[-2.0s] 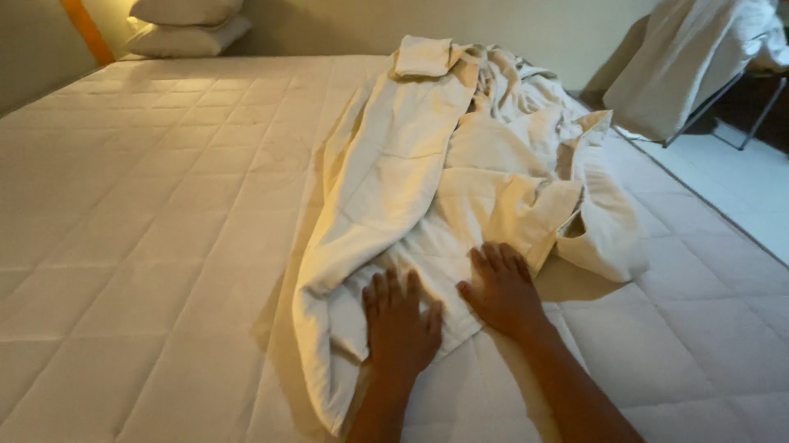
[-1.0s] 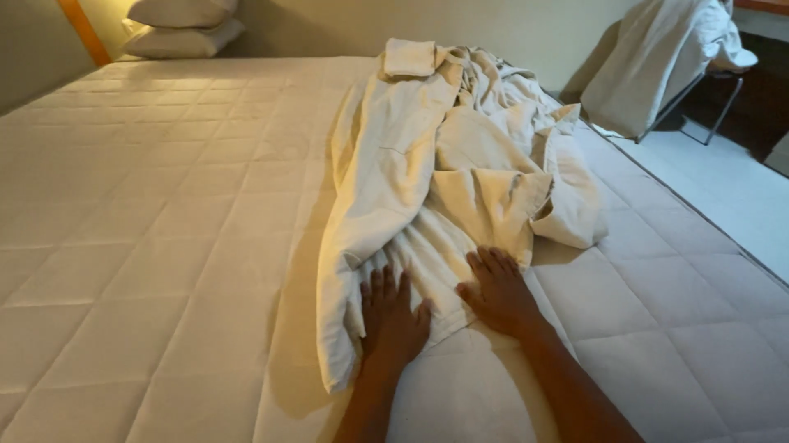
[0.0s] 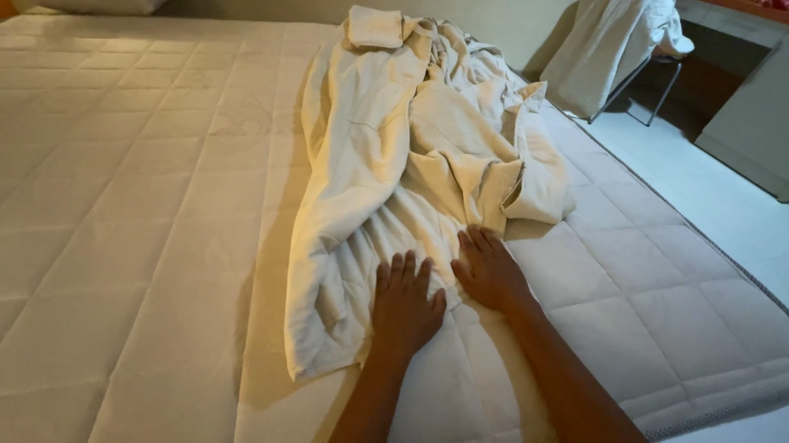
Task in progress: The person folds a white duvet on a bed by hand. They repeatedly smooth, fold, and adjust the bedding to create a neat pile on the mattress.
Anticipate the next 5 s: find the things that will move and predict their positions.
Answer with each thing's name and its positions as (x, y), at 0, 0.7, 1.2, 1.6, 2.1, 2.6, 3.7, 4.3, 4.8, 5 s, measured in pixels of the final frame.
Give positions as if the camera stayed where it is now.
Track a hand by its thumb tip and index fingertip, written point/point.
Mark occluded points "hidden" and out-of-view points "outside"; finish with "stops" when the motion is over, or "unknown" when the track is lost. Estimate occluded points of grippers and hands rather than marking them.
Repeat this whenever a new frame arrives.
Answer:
white quilted duvet: (422, 172) (435, 179) (421, 173) (425, 177) (421, 178) (410, 189) (400, 189) (388, 200) stops
left hand: (441, 292)/(426, 258) (435, 308)/(423, 271) (455, 288)/(436, 254) (445, 299)/(431, 268) (422, 317)/(415, 282) (460, 298)/(435, 257) (419, 322)/(419, 280) (442, 309)/(428, 269) (447, 305)/(433, 262) (446, 308)/(434, 268)
right hand: (455, 264)/(462, 235) (454, 275)/(463, 245) (460, 259)/(464, 226) (459, 274)/(461, 242) (445, 294)/(451, 255) (456, 257)/(465, 222) (438, 304)/(465, 272) (448, 268)/(466, 231) (455, 266)/(472, 239) (458, 277)/(480, 251)

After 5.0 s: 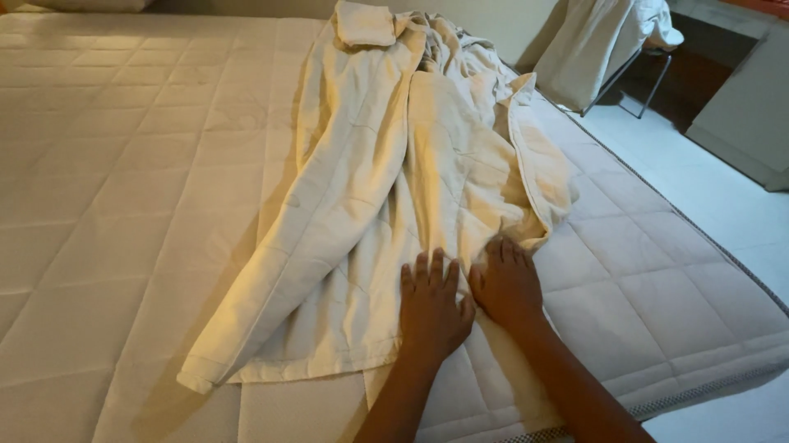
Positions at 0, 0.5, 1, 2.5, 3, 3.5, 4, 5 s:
white quilted duvet: (409, 191) (419, 192) (417, 193) (419, 217) (417, 213) (405, 219) (395, 221) (418, 157)
left hand: (466, 299)/(453, 259) (462, 318)/(454, 275) (453, 315)/(444, 274) (476, 332)/(465, 290) (477, 321)/(464, 281) (478, 331)/(465, 291) (478, 341)/(465, 299) (531, 223)/(516, 191)
right hand: (475, 268)/(495, 242) (480, 289)/(509, 265) (468, 284)/(493, 246) (479, 308)/(485, 271) (478, 301)/(485, 264) (484, 311)/(488, 273) (482, 323)/(488, 279) (540, 200)/(536, 179)

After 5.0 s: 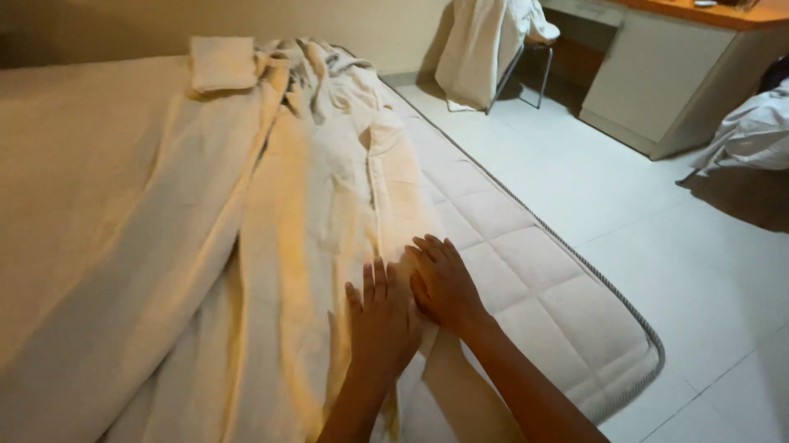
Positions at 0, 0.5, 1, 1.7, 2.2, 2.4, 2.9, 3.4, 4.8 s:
white quilted duvet: (259, 246) (285, 170) (288, 166) (291, 167) (289, 169) (291, 168) (296, 171) (296, 174) (308, 162)
left hand: (410, 302)/(390, 265) (425, 225)/(408, 198) (425, 203)/(406, 180) (425, 198)/(408, 181) (438, 205)/(419, 186) (434, 204)/(414, 185) (417, 200)/(391, 186) (417, 205)/(402, 189) (460, 197)/(436, 183)
right hand: (416, 274)/(410, 248) (423, 204)/(420, 184) (415, 186)/(413, 165) (415, 186)/(413, 167) (425, 194)/(422, 172) (424, 195)/(421, 172) (414, 175)/(401, 161) (421, 177)/(409, 166) (451, 164)/(444, 150)

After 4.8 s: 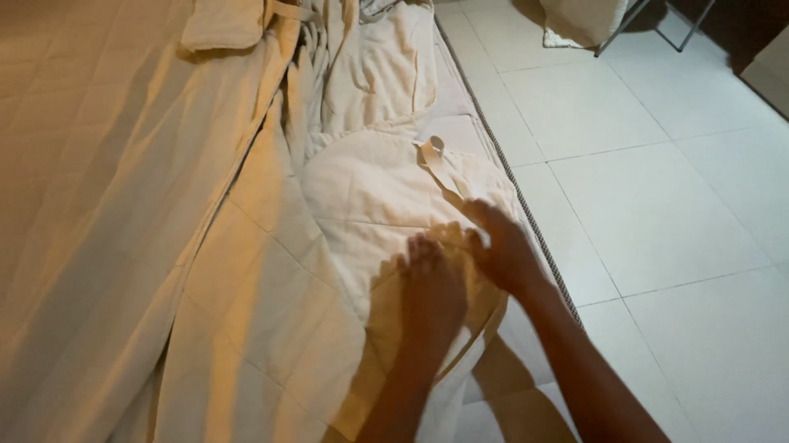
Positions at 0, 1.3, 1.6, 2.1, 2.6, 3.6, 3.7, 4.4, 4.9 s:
white quilted duvet: (253, 221) (250, 257) (234, 275) (227, 310) (236, 290) (245, 304) (248, 299) (252, 323) (239, 338)
left hand: (471, 292)/(443, 258) (426, 306)/(407, 270) (421, 310)/(405, 271) (446, 358)/(417, 321) (444, 348)/(422, 308) (482, 371)/(450, 326) (482, 369)/(452, 325) (479, 442)/(464, 386) (482, 419)/(462, 369)
right hand: (472, 232)/(468, 205) (438, 286)/(449, 252) (440, 298)/(453, 264) (454, 329)/(463, 288) (452, 317)/(463, 278) (476, 325)/(480, 289) (477, 325)/(482, 287) (491, 393)/(509, 353) (489, 378)/(494, 342)

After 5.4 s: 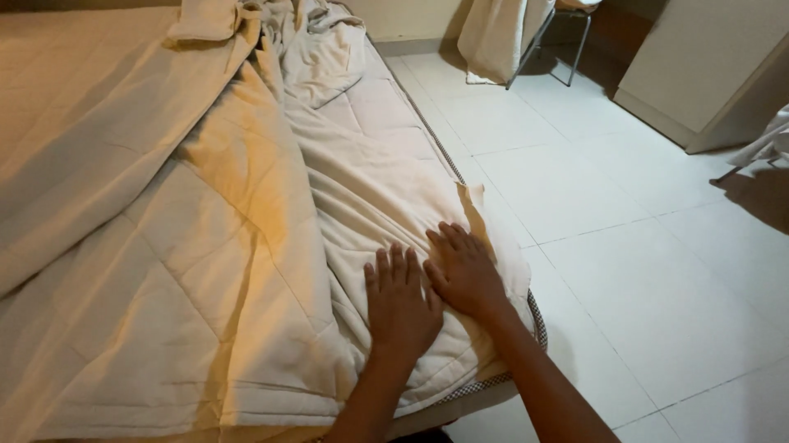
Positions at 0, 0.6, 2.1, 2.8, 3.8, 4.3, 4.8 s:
white quilted duvet: (253, 221) (268, 228) (279, 232) (278, 222) (277, 222) (277, 216) (291, 198)
left hand: (428, 285)/(408, 248) (420, 297)/(406, 261) (427, 292)/(395, 256) (429, 247)/(399, 214) (416, 229)/(398, 203) (423, 232)/(401, 206) (424, 198)/(397, 176)
right hand: (428, 264)/(432, 231) (425, 278)/(439, 244) (462, 267)/(467, 236) (446, 225)/(446, 205) (437, 229)/(440, 210) (440, 231)/(443, 210) (439, 219)/(439, 198)

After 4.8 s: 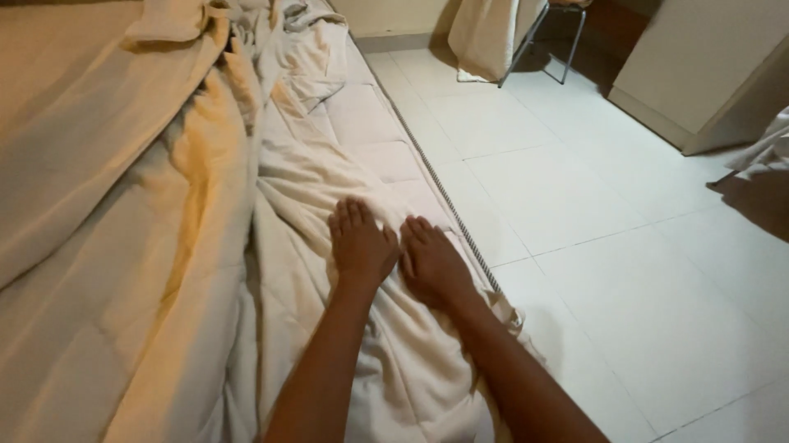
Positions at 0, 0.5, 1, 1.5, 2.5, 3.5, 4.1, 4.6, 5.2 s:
white quilted duvet: (222, 234) (222, 212) (219, 219) (200, 223) (216, 207) (236, 213) (252, 196) (249, 193) (208, 277)
left hand: (388, 226)/(356, 199) (391, 229)/(360, 199) (399, 237)/(371, 206) (406, 243)/(382, 209) (389, 209)/(369, 187) (412, 211)/(394, 190) (417, 208)/(389, 184) (421, 213)/(398, 184) (388, 270)/(367, 240)
right hand: (404, 254)/(405, 226) (405, 256)/(407, 227) (411, 263)/(414, 236) (412, 274)/(419, 247) (395, 249)/(400, 223) (414, 243)/(420, 209) (417, 242)/(419, 213) (418, 242)/(424, 217) (403, 268)/(397, 245)

